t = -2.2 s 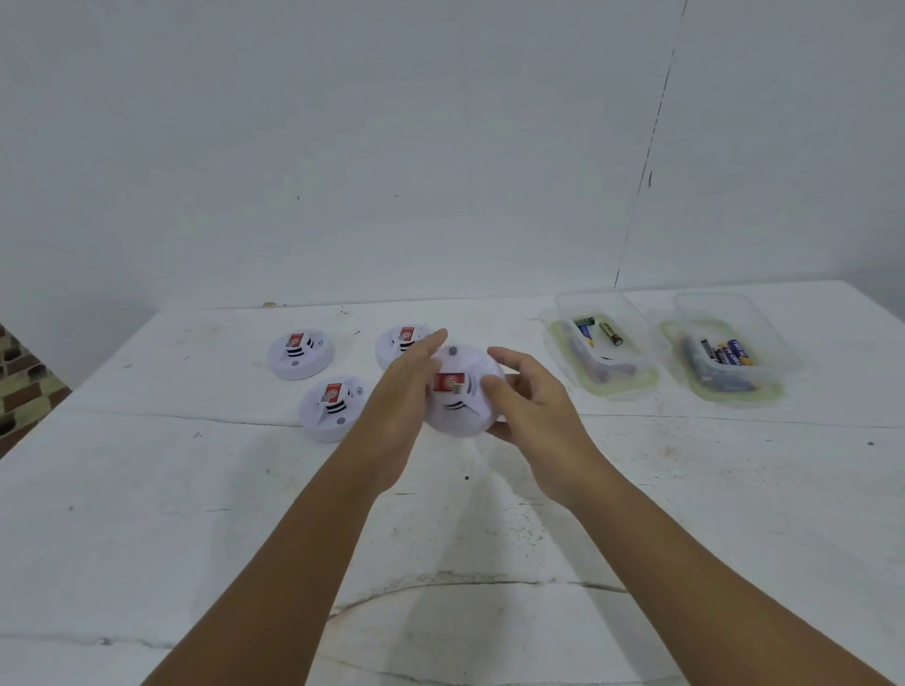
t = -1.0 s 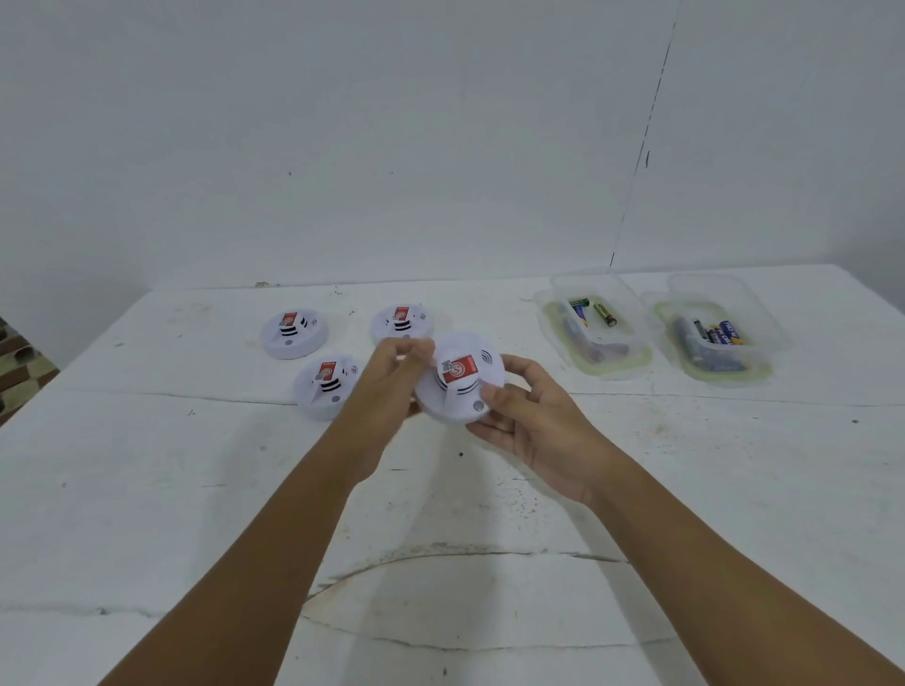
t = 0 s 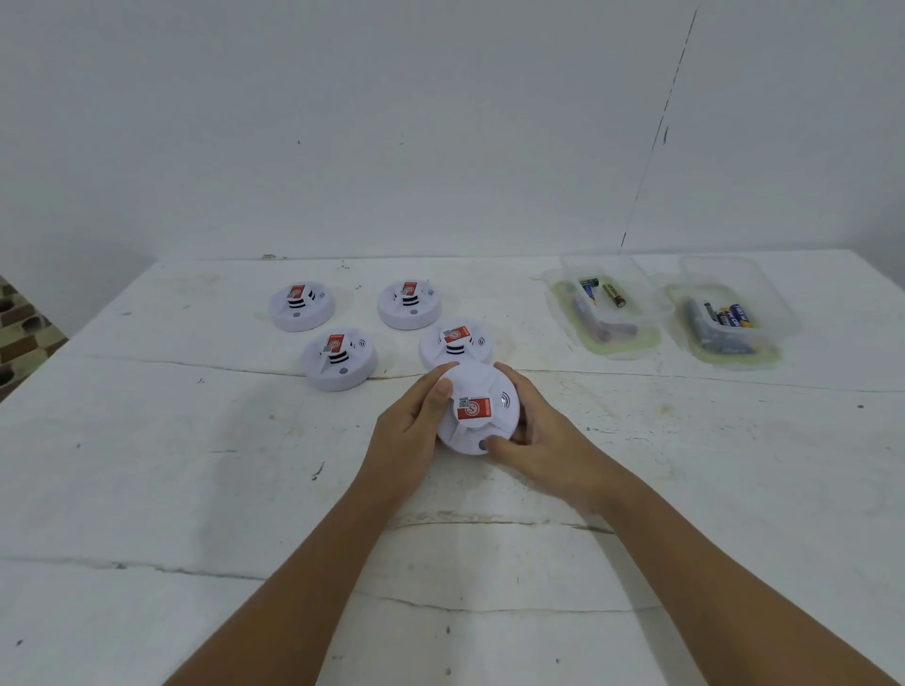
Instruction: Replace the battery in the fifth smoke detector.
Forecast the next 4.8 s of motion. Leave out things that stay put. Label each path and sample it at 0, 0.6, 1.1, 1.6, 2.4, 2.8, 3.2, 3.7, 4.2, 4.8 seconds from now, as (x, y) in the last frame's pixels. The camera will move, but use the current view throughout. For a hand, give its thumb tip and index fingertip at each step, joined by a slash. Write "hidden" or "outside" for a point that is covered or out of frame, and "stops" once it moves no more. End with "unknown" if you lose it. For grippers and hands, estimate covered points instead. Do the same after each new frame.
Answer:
left hand: (444, 380)/(456, 364) (442, 382)/(457, 365) (434, 403)/(446, 367) stops

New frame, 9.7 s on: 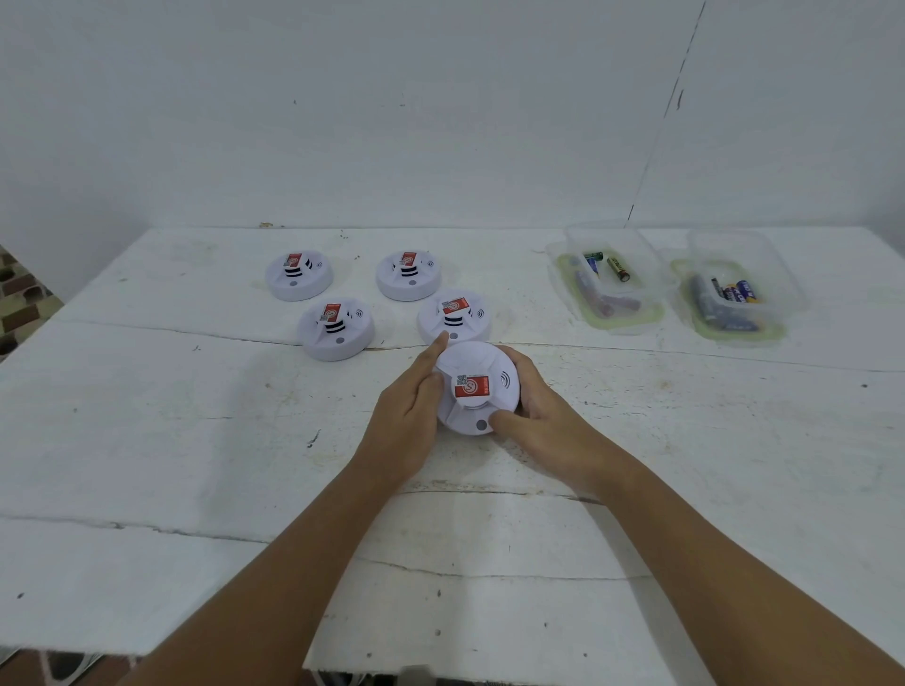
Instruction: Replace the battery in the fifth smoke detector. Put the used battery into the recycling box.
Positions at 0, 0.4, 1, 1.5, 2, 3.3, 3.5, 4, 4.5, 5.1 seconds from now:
white round smoke detector: (477, 388) (477, 387) (484, 376) (534, 305) (527, 266) (521, 273) stops
clear plastic box with a few batteries: (612, 272) (612, 272) (612, 272) (612, 272) (612, 272) (618, 266) (575, 320) (518, 390) (514, 401) (515, 399)
left hand: (430, 373)/(443, 338) (427, 374)/(444, 338) (471, 397)/(449, 323) (538, 345)/(538, 271) (526, 294)/(526, 249) (548, 287)/(560, 299) (519, 306)/(532, 333) (475, 347)/(486, 365) (466, 348)/(465, 360) (463, 347)/(465, 346)
right hand: (487, 424)/(481, 353) (487, 424)/(482, 352) (494, 408)/(492, 347) (553, 308)/(544, 277) (559, 296)/(554, 287) (570, 307)/(555, 288) (541, 348)/(526, 332) (547, 329)/(551, 323) (573, 335)/(571, 352) (596, 352)/(586, 334)

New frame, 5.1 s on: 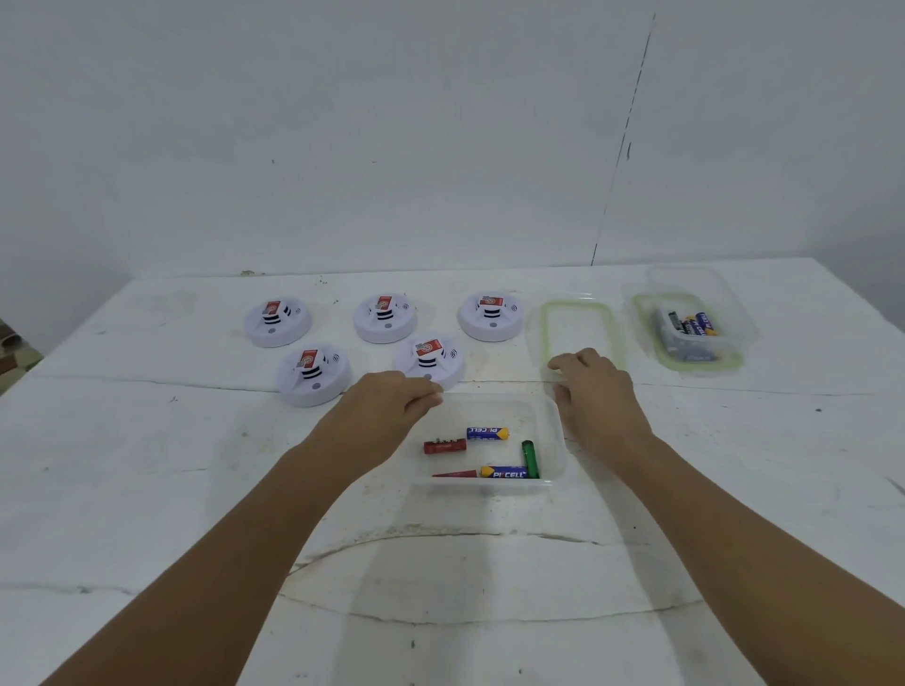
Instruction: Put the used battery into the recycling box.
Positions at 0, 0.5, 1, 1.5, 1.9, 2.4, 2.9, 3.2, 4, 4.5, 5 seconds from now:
clear lid with green rim: (578, 334) (569, 335) (518, 297) (465, 405) (481, 432) stops
left hand: (434, 390)/(438, 388) (438, 393)/(434, 359) (470, 288)/(454, 293) (411, 353)/(413, 367) (428, 386)/(421, 395) (423, 395)/(427, 406) (415, 420)/(394, 402) (408, 428)/(430, 423) (406, 428)/(432, 423) (406, 428)/(436, 429) (413, 410)/(398, 401)
right hand: (566, 387)/(556, 370) (589, 315)/(575, 302) (598, 221)/(580, 208) (530, 364)/(525, 354) (541, 384)/(531, 375) (548, 392)/(533, 389) (552, 393)/(523, 408) (553, 393)/(522, 413) (542, 402)/(555, 395) (539, 406)/(583, 378) (522, 398)/(544, 353)

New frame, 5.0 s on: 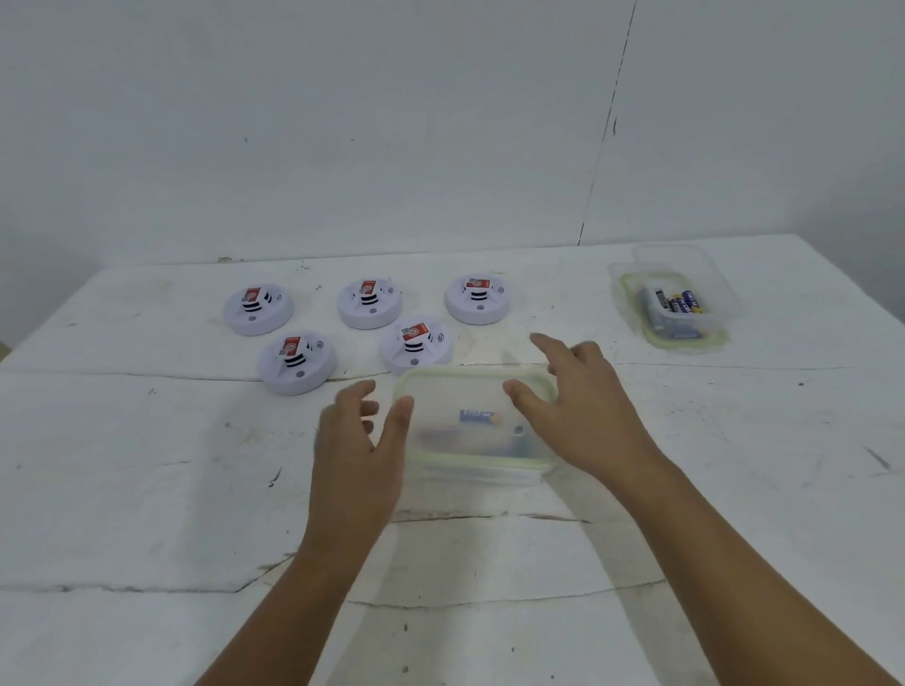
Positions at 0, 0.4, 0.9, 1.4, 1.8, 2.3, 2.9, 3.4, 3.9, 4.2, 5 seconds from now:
clear plastic box with a few batteries: (474, 430) (482, 438) (505, 408) (509, 406) (508, 406) (510, 402) (568, 323) (573, 286) stops
clear lid with green rim: (475, 416) (482, 428) (507, 399) (510, 397) (508, 397) (510, 396) (570, 314) (576, 276) stops
clear plastic box with many batteries: (680, 294) (680, 294) (680, 294) (680, 294) (680, 294) (680, 294) (680, 294) (680, 294) (680, 284) (692, 302) (585, 390)
clear lid with green rim: (672, 311) (672, 311) (672, 311) (672, 311) (672, 311) (672, 311) (672, 311) (672, 311) (671, 298) (683, 318) (579, 414)
left hand: (398, 394)/(383, 386) (462, 439)/(432, 472) (471, 384)/(461, 371) (472, 390)/(464, 372) (475, 387)/(468, 369) (508, 433)/(491, 377) (588, 370)/(564, 322) (595, 323)/(568, 302) (592, 319)/(561, 268) (585, 353)/(578, 354) (486, 395)/(489, 406)
right hand: (509, 380)/(530, 334) (503, 387)/(498, 399) (543, 383)/(545, 413) (548, 381)/(535, 410) (547, 380)/(545, 417) (546, 376)/(563, 347) (601, 326)/(604, 307) (608, 281)/(612, 299) (682, 341)/(673, 313) (685, 338)/(663, 338) (511, 375)/(540, 407)

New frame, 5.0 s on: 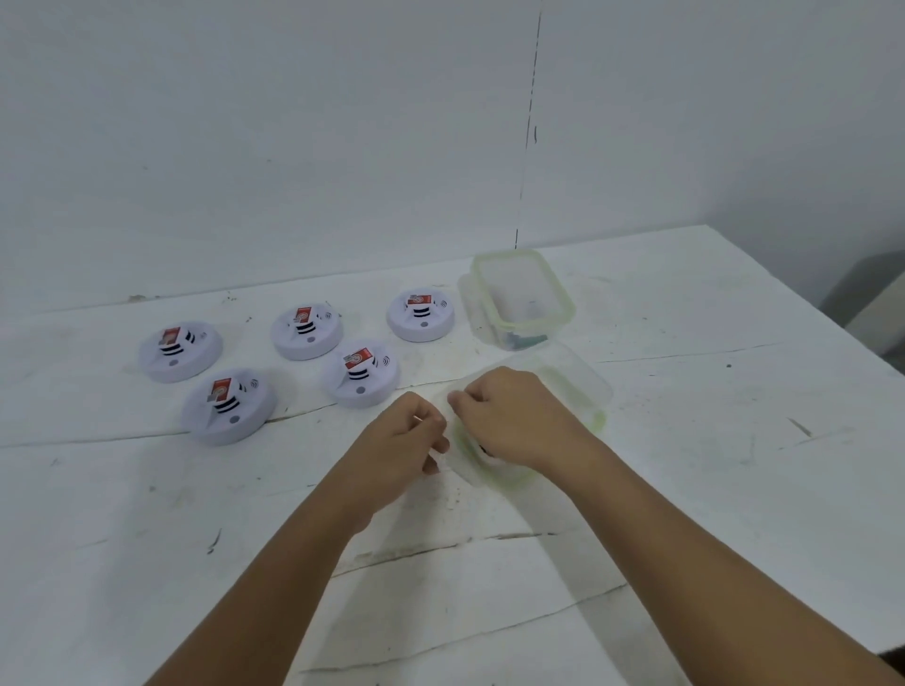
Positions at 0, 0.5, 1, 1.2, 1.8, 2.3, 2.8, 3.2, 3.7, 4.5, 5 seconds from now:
clear plastic box with many batteries: (534, 403) (475, 423) (488, 420) (447, 407) (288, 495) (313, 495) (313, 495) (313, 495) (313, 495) (277, 507) (261, 514)
clear lid with green rim: (532, 429) (482, 459) (502, 450) (502, 450) (502, 450) (488, 443) (494, 436) (461, 385) (331, 436) (297, 478) (284, 480)
left hand: (437, 419)/(442, 430) (420, 424)/(407, 456) (414, 420)/(405, 446) (371, 412)/(368, 438) (213, 502)/(181, 529) (341, 407)/(326, 405) (426, 481)/(443, 429) (435, 389)/(413, 410) (268, 406)/(248, 402) (221, 464)/(209, 449) (199, 466)/(173, 467)
right hand: (461, 395)/(493, 426) (497, 362)/(500, 346) (554, 386)/(556, 385) (517, 372)/(524, 374) (372, 445)/(392, 451) (418, 463)/(440, 446) (470, 484)/(467, 468) (474, 353)/(478, 301) (396, 394)/(407, 383) (369, 438)/(351, 439) (364, 435)/(343, 455)

